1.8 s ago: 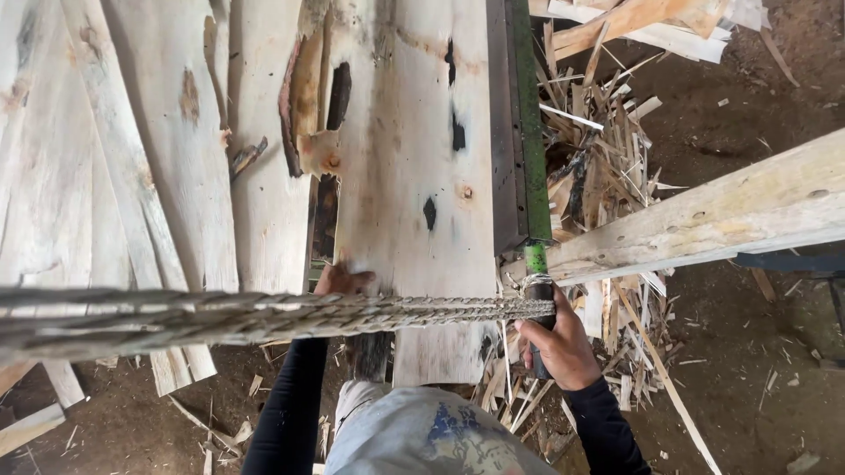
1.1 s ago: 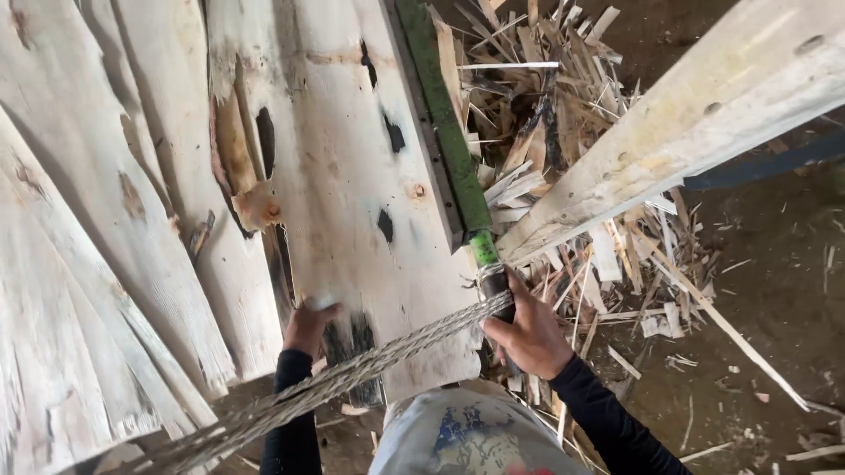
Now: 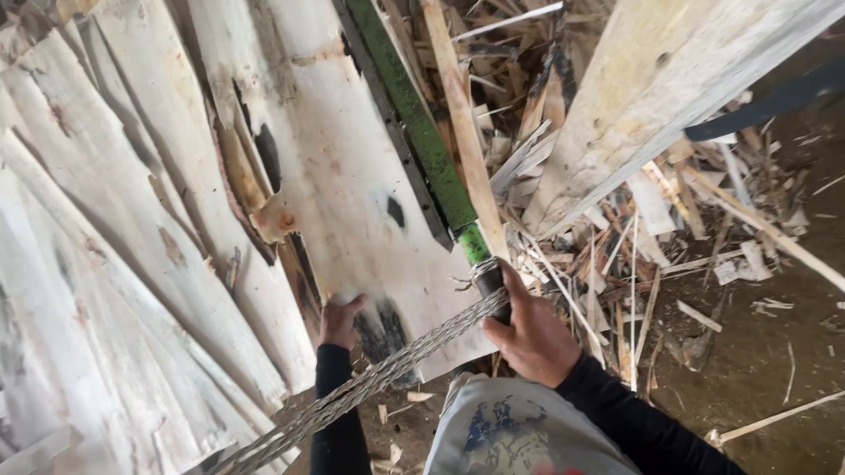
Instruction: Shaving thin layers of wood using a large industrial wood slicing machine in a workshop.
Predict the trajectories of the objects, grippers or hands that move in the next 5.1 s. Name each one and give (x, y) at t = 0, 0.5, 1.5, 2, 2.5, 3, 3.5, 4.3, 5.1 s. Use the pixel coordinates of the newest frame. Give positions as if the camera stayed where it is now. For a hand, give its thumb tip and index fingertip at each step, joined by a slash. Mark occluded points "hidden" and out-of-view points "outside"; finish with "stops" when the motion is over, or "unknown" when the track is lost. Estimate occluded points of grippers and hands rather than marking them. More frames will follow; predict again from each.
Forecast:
green cutter blade lever: (425, 145) (434, 163) (413, 184) (428, 170) stops
wide knotted veneer sheet: (346, 185) (345, 208) (302, 252) (319, 259) (357, 192) (347, 133) (352, 123) stops
veneer strip with dark-stained end: hidden hidden hidden (451, 211) (477, 192) (469, 178) (458, 181) (452, 182) (452, 188)
left hand: (349, 318)/(363, 296) (367, 304)/(376, 278) (367, 271)/(362, 257) (431, 265)/(400, 245) (454, 262)/(432, 233) (451, 254)/(434, 258) (447, 259)/(443, 265) (441, 267)/(425, 240) (436, 268)/(430, 241)
right hand: (488, 324)/(502, 263) (494, 311)/(498, 280) (468, 301)/(478, 277) (512, 250)/(507, 247) (496, 257)/(508, 256) (480, 265)/(497, 255) (485, 254)/(488, 257) (507, 270)/(505, 271) (462, 249)/(467, 241)

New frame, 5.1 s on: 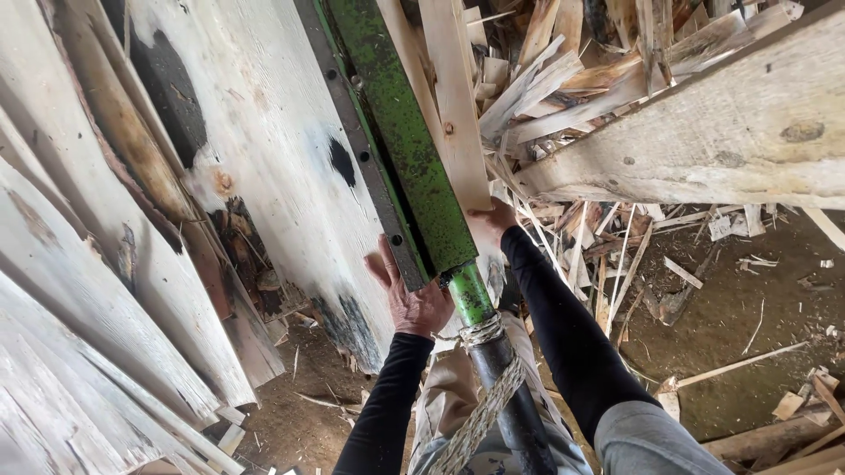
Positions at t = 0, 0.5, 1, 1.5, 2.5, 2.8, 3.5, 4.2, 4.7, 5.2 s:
green cutter blade lever: (422, 178) (422, 178) (422, 178) (422, 178) (422, 178) (422, 178) (429, 160) (369, 314) stops
wide knotted veneer sheet: (297, 165) (293, 159) (268, 188) (163, 357) outside outside (214, 303) (337, 292) (322, 268) (308, 194)
veneer strip with dark-stained end: (457, 125) (454, 130) (456, 113) (521, 96) outside outside stops
small blackened veneer scrap: hidden hidden hidden hidden hidden hidden (390, 285) (386, 258) (366, 255) (390, 320)
left hand: (443, 275)/(435, 241) (446, 273)/(435, 242) (444, 274)/(428, 239) (463, 259)/(428, 217) (337, 398)/(306, 377) (344, 369)/(317, 345) (349, 276)/(361, 264) (385, 273)/(359, 253) (357, 270)/(361, 270) (394, 335)/(389, 323)
right hand: (468, 213)/(474, 199) (469, 222)/(468, 219) (470, 214)/(468, 197) (540, 196)/(539, 183) outside (4, 371)/outside (562, 256)/(526, 257) (485, 258)/(490, 258) (484, 289)/(486, 291) (504, 288)/(512, 264)

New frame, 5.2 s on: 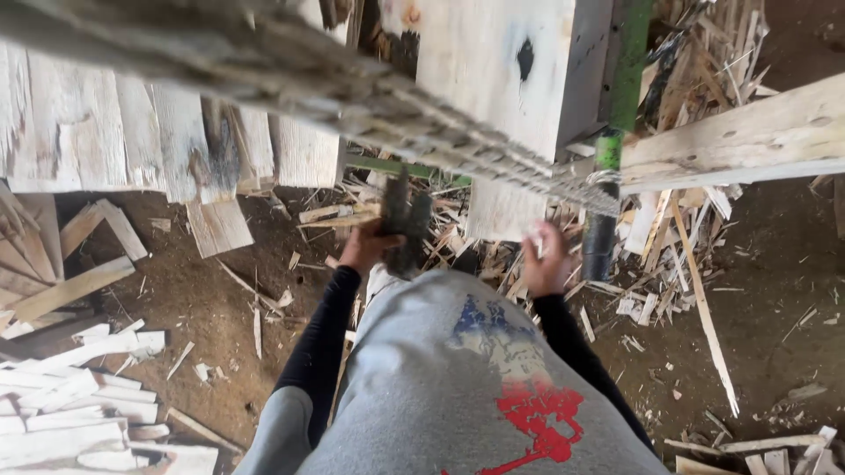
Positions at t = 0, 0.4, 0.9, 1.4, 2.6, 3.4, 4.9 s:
green cutter blade lever: (626, 79) (626, 79) (628, 68) (622, 54) (607, 40) (587, 44) (640, 73)
wide knotted veneer sheet: (488, 66) (488, 66) (484, 54) (484, 46) (489, 67) (498, 52) (468, 77)
small blackened veneer scrap: (404, 227) (516, 250) hidden hidden hidden hidden hidden
left hand: (401, 239)/(399, 230) (460, 226)/(451, 214) (476, 199)/(469, 195) (418, 152)/(429, 152) (413, 140)/(430, 131) (459, 127)/(455, 112) (500, 210)/(482, 162)
right hand: (533, 233)/(545, 221) (511, 263)/(519, 264) (622, 261)/(581, 242) (567, 254)/(575, 232) (564, 253)/(582, 213) (544, 241)/(560, 223) (506, 226)/(513, 222)

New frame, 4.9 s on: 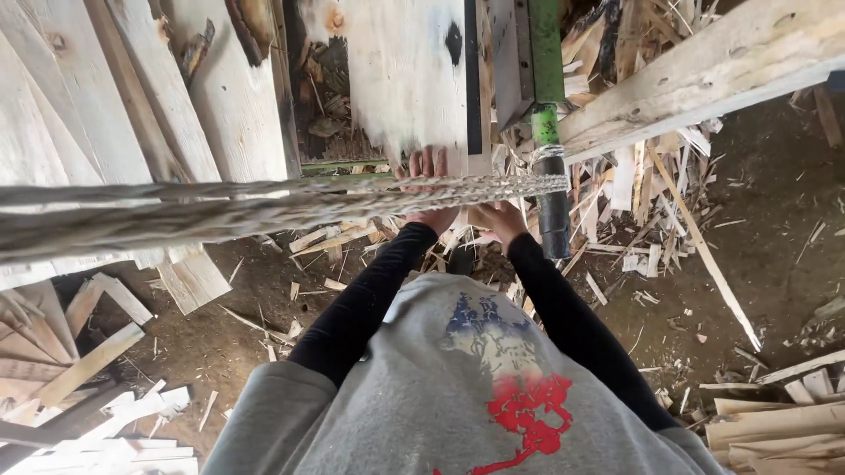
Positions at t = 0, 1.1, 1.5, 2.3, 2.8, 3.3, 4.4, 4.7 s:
green cutter blade lever: (543, 66) (543, 66) (543, 66) (543, 66) outside outside stops
wide knotted veneer sheet: (409, 66) (401, 24) (399, 22) (389, 22) (389, 22) (407, 33) (415, 51) (415, 50)
narrow pale veneer strip: (483, 112) (570, 102) (685, 32) (313, 38) (219, 113) (217, 134) stops
left hand: (472, 189)/(443, 146) (465, 185)/(431, 150) (461, 188)/(433, 158) (305, 21)/(305, 19) (227, 140)/(192, 98) (375, 147)/(333, 117) (414, 124)/(420, 92) (415, 126)/(425, 85)
right hand: (482, 203)/(489, 198) (557, 227)/(559, 223) (628, 201)/(639, 178) (513, 151)/(520, 83) (583, 160)/(575, 145) (457, 212)/(480, 192) (438, 239)/(460, 205) (446, 238)/(460, 206)

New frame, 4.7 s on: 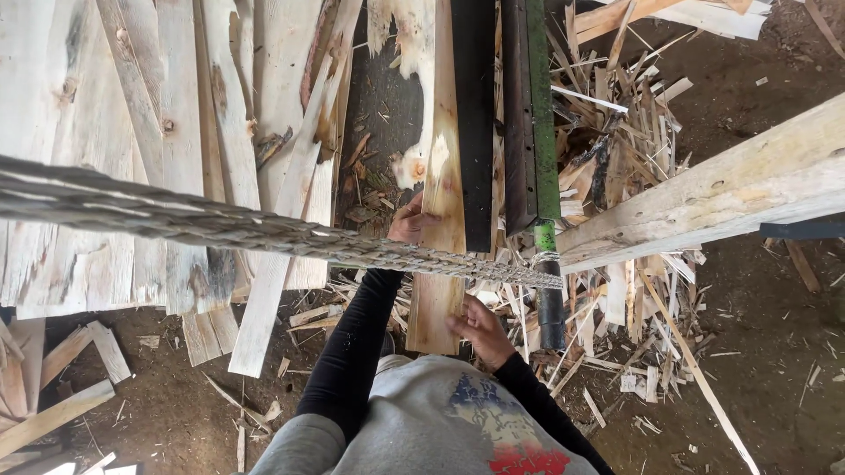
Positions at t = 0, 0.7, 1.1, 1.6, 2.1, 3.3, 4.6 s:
wide knotted veneer sheet: (441, 165) (363, 195) (401, 174) (407, 185) (412, 170) (428, 162) (340, 126)
left hand: (434, 224)/(446, 192) (329, 265)/(336, 246) (378, 286)/(379, 255) (373, 296)/(348, 276) (372, 279)/(354, 263) (408, 213)/(427, 216) (311, 103)/(309, 100)
right hand: (450, 325)/(465, 296) (436, 256)/(423, 258) (407, 226)/(402, 224) (419, 238)/(432, 219) (420, 234)/(421, 220) (436, 294)/(470, 263) (572, 302)/(557, 289)

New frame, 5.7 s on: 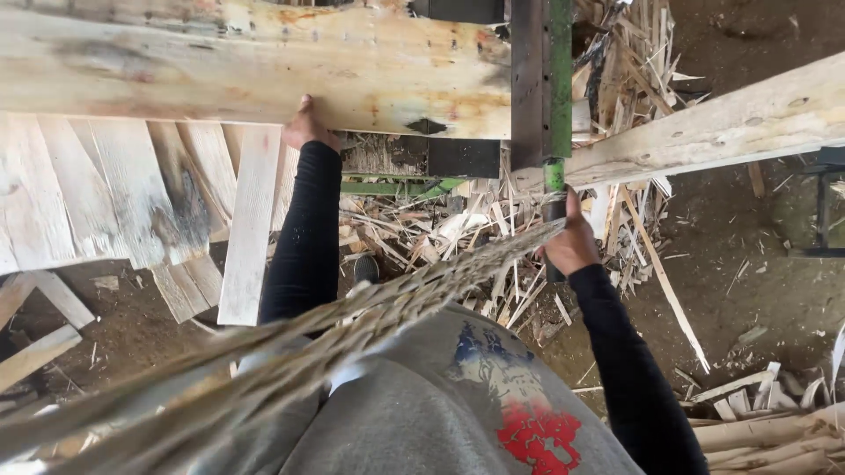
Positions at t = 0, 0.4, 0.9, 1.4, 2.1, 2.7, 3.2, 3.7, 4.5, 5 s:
green cutter blade lever: (557, 99) (639, 66) (554, 98) (587, 74) (587, 71) (588, 78) (587, 85) (596, 75) (581, 86) (576, 93)
wide knotted veneer sheet: (291, 69) (348, 66) (270, 66) (289, 25) (275, 81) (425, 77) (429, 93) (431, 70) (426, 87) (442, 94)
left hand: (304, 96)/(308, 105) (315, 89)/(326, 95) (304, 91)/(308, 96) (297, 97)/(298, 98) (279, 89)/(270, 77) (379, 59)/(374, 50) (389, 215)/(385, 218) (405, 240)/(403, 235) (408, 233)/(405, 226) (407, 202)/(410, 200)
right hand: (545, 229)/(562, 185) (593, 226)/(612, 171) (525, 235)/(550, 191) (544, 213)/(561, 168) (547, 234)/(562, 208) (548, 238)/(563, 202) (550, 230)/(566, 200) (562, 225)/(572, 204) (548, 240)/(561, 210) (545, 240)/(564, 204)

